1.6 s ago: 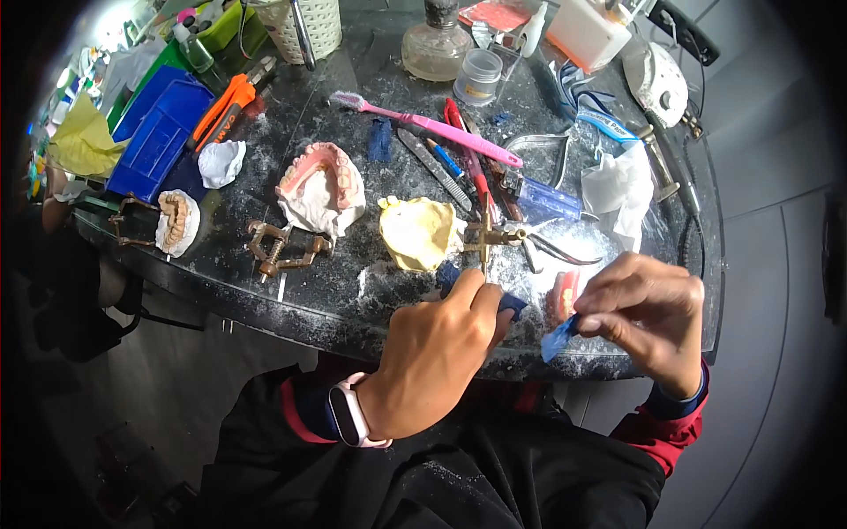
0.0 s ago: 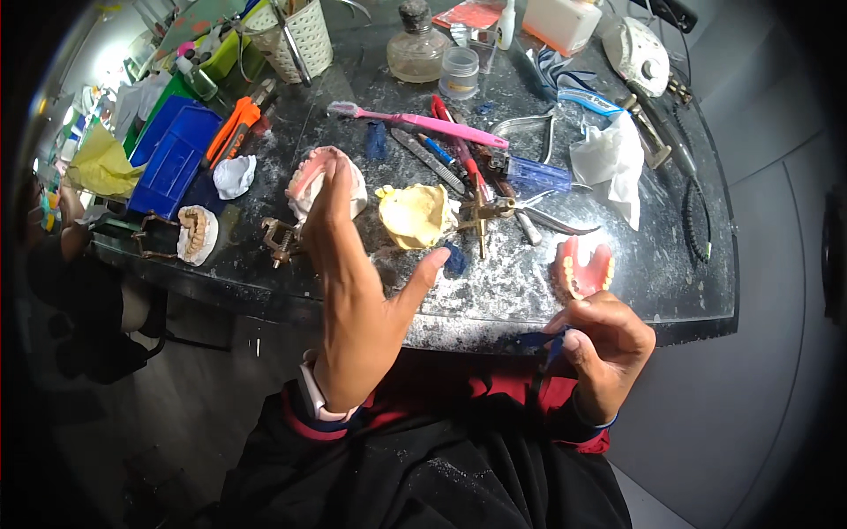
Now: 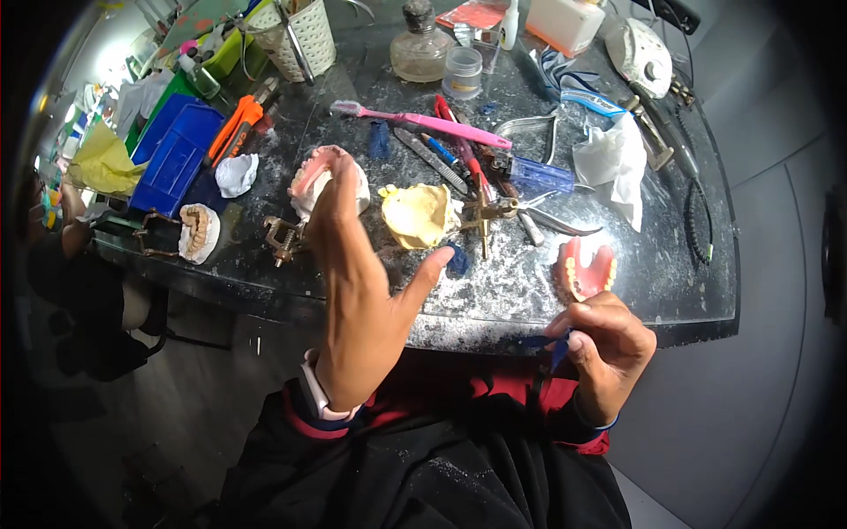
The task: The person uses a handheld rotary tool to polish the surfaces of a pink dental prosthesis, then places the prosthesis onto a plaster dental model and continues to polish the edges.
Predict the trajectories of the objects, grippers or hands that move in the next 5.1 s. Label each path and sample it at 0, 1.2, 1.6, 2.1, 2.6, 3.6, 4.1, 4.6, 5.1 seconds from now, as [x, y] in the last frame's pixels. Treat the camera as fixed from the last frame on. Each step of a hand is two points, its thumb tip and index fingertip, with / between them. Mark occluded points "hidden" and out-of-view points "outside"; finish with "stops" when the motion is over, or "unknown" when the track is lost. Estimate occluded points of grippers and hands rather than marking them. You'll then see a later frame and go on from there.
yellow plaster dental model on metal articulator: [418, 216] [431, 320] [438, 330] [437, 355] [446, 380] [427, 367] [443, 370] [430, 375] [425, 369]
pink upper denture: [586, 270] [586, 270] [586, 270] [586, 270] [586, 270] [586, 270] [586, 270] [583, 271] [593, 319]
blue articulating paper piece: [549, 346] [607, 398] [538, 447] [507, 450] [473, 425] [450, 382] [461, 409] [457, 369] [467, 358]
left hand: [439, 252]/[359, 163] [447, 380]/[284, 234] [457, 387]/[413, 255] [447, 390]/[448, 301] [452, 439]/[461, 336] [436, 397]/[436, 323] [446, 404]/[446, 383] [421, 368]/[430, 345] [443, 361]/[445, 339]
right hand: [555, 337]/[569, 312] [609, 387]/[610, 378] [552, 420]/[563, 431] [508, 437]/[531, 425] [465, 428]/[494, 403] [440, 396]/[461, 367] [461, 400]/[466, 379] [601, 276]/[572, 253] [604, 307]/[604, 294]

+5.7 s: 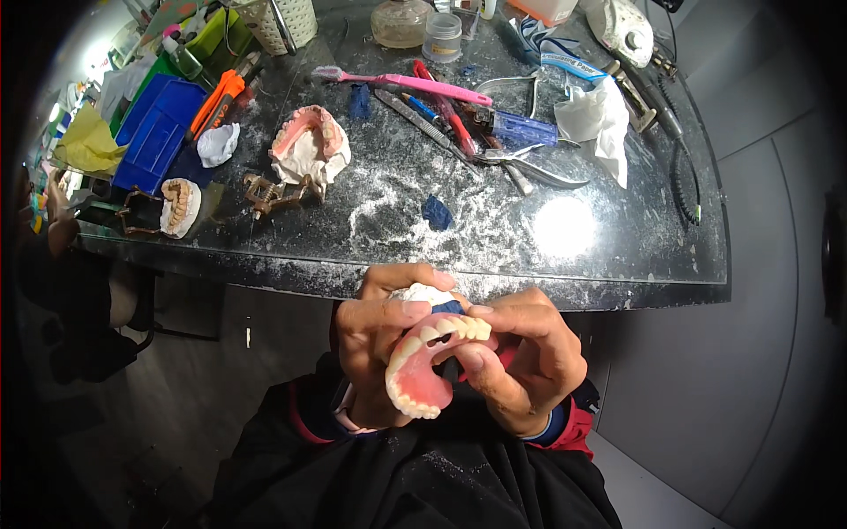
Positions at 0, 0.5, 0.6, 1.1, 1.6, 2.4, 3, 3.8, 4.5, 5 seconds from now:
yellow plaster dental model on metal articulator: [418, 299] [408, 319] [406, 322] [429, 343] [440, 380] [437, 416] [443, 413] [456, 418] [471, 400] [473, 340]
pink upper denture: [429, 360] [419, 346] [418, 353] [438, 373] [441, 420] [454, 464] [456, 462] [471, 468] [478, 451] [481, 374]
blue articulating paper piece: [447, 308] [443, 320] [443, 327] [467, 355] [481, 392] hidden hidden hidden hidden hidden
left hand: [447, 352]/[410, 287] [341, 407]/[356, 248] [363, 404]/[361, 246] [393, 391]/[330, 244] [406, 458]/[433, 270] [443, 485]/[466, 362] [452, 479]/[471, 355] [461, 472]/[494, 347] [488, 435]/[495, 287] [496, 427]/[462, 254]
right hand: [444, 352]/[475, 308] [429, 357]/[472, 338] [430, 361]/[469, 345] [450, 419]/[439, 310] [459, 447]/[459, 342] [490, 463]/[450, 390] [501, 461]/[458, 388] [504, 476]/[471, 414] [517, 467]/[488, 370] [489, 411]/[485, 309]

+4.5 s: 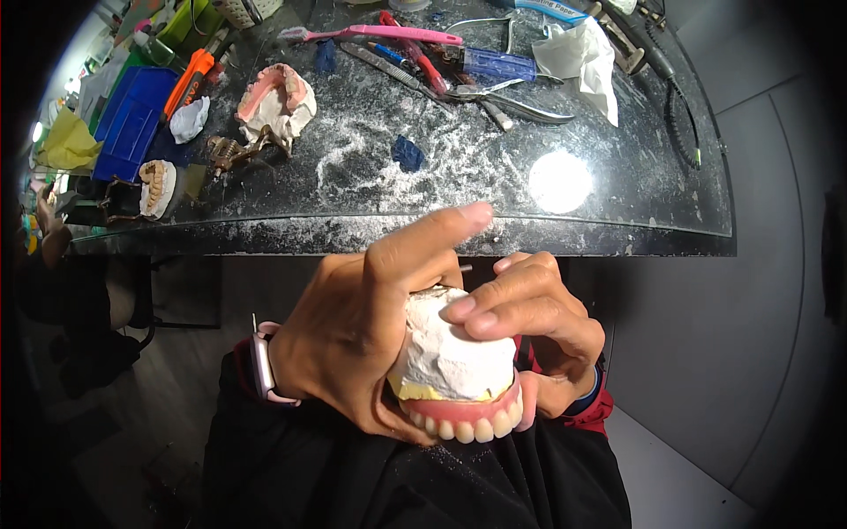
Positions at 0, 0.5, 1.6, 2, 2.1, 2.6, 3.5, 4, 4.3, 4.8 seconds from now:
yellow plaster dental model on metal articulator: [450, 354] [449, 280] [439, 288] [449, 303] [450, 300] [444, 236] [440, 145] [458, 154] [444, 155] [412, 97]
pink upper denture: [462, 417] [460, 322] [444, 330] [450, 350] [450, 347] [446, 281] [443, 134] [464, 142] [523, 157] [476, 153]
blue articulating paper piece: hidden hidden hidden hidden hidden hidden [489, 105] [512, 105] [485, 123] [450, 88]
left hand: [478, 398]/[464, 211] [460, 378]/[438, 193] [414, 374]/[427, 191] [431, 406]/[424, 187] [430, 403]/[427, 187] [398, 296]/[429, 178] [347, 115]/[409, 129] [380, 137]/[423, 123] [366, 149]/[411, 128] [405, 113]/[389, 100]
right hand: [509, 435]/[468, 317] [473, 368]/[460, 245] [499, 410]/[449, 249] [487, 410]/[457, 265] [489, 411]/[459, 265] [480, 337]/[474, 211] [469, 149]/[482, 120] [494, 151]/[499, 131] [550, 151]/[544, 139] [507, 188]/[557, 136]

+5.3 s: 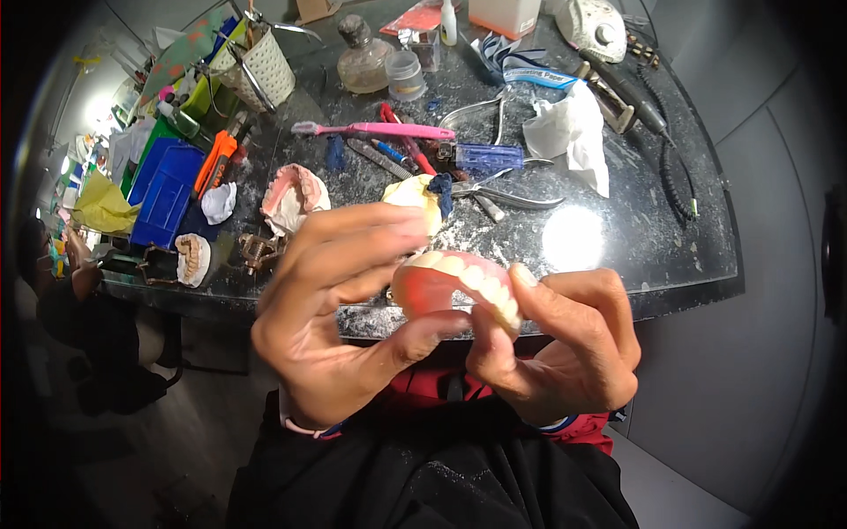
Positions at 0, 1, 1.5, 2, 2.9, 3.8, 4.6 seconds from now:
pink upper denture: [455, 287] [373, 268] [404, 259] [446, 243] [418, 148] stops
handheld rotary tool: [641, 104] [641, 104] [629, 90] [535, 220] [498, 159] [484, 155] [486, 153]
left hand: [446, 316]/[385, 216] [326, 295]/[427, 182] [408, 269]/[380, 188] [427, 280]/[376, 223] [402, 183]/[353, 146] [406, 176]/[363, 145] [399, 172]/[361, 143]
right hand: [480, 306]/[523, 266] [614, 81]/[608, 54] [615, 91]/[598, 72] [462, 259]/[530, 213] [428, 184]/[491, 128] [443, 182]/[484, 124] [442, 186]/[482, 124]

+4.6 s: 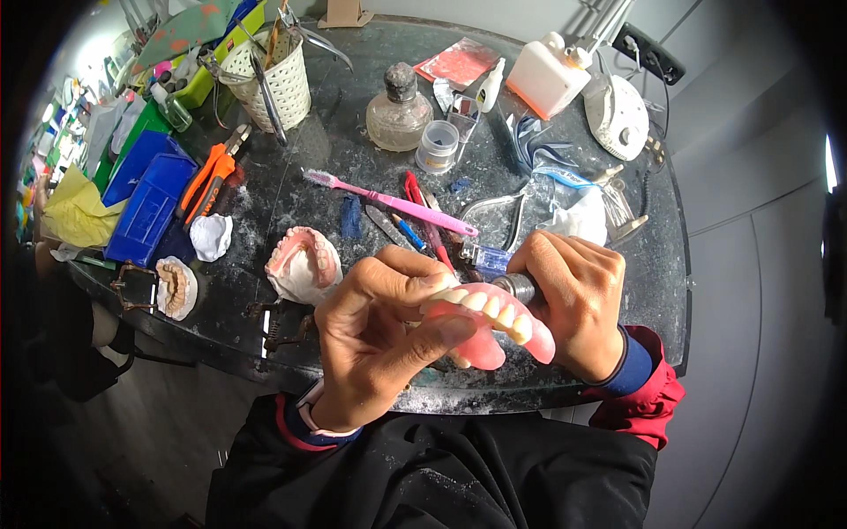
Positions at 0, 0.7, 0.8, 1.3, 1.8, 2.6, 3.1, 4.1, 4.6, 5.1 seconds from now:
pink upper denture: [487, 324] [493, 326] [490, 328] [488, 331] [466, 286] [519, 238] [565, 224] [610, 230] [594, 228] [572, 192]
handheld rotary tool: [516, 288] [522, 292] [520, 294] [513, 296] [568, 271] [627, 227] [666, 222] [697, 226] [686, 211] [679, 200]
left hand: [460, 332]/[429, 296] [463, 335]/[433, 293] [465, 341]/[436, 295] [464, 342]/[431, 297] [455, 307]/[433, 281] [547, 141]/[524, 108] [566, 121]/[545, 100] [560, 117]/[545, 94] [276, 206]/[307, 131] [65, 387]/[59, 328]
right hand: [476, 318]/[525, 273] [479, 322]/[532, 274] [477, 324]/[533, 276] [466, 318]/[528, 278] [504, 316]/[507, 259] [552, 260]/[556, 212] [600, 242]/[608, 192] [635, 229]/[624, 222] [646, 235]/[635, 201] [605, 200]/[614, 171]

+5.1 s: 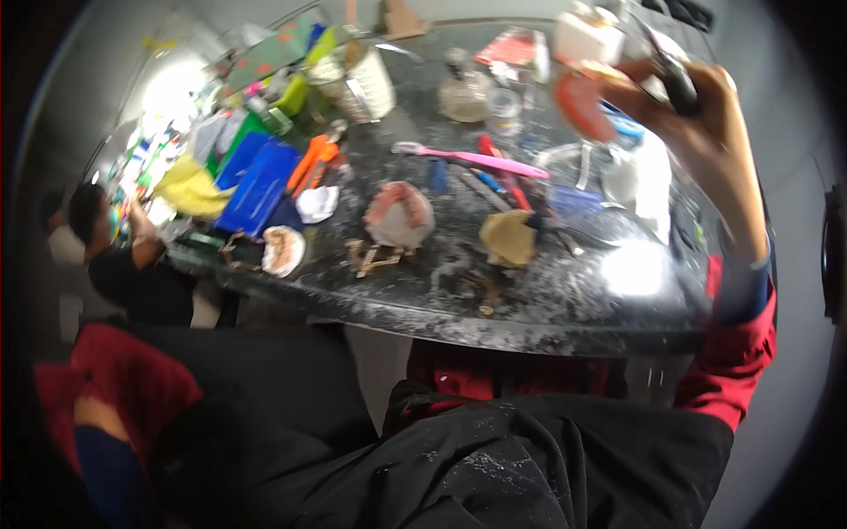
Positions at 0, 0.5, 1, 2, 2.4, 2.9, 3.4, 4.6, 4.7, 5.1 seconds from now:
pink upper denture: [586, 102] [579, 118] [571, 120] [566, 122] [590, 92] [579, 97] [569, 110] [574, 101] [588, 114] [573, 104]
handheld rotary tool: [675, 82] [656, 96] [644, 94] [620, 101] [647, 77] [643, 82] [640, 93] hidden hidden [631, 116]
left hand: [170, 277]/[178, 240] [177, 323]/[180, 296] [218, 297]/[222, 269] [214, 286]/[220, 252] [129, 269]/[121, 222] [197, 207]/[196, 141] [234, 94]/outside [533, 80]/[541, 53] [547, 94]/[551, 63] [552, 99]/[547, 71]
right hand: [613, 99]/[617, 79] [602, 107]/[607, 94] [596, 114]/[600, 100] [602, 116]/[603, 99] [614, 89]/[626, 88] [611, 97]/[626, 91] [596, 103]/[604, 104] [596, 118]/[595, 91] [589, 124]/[603, 106] [581, 131]/[641, 129]

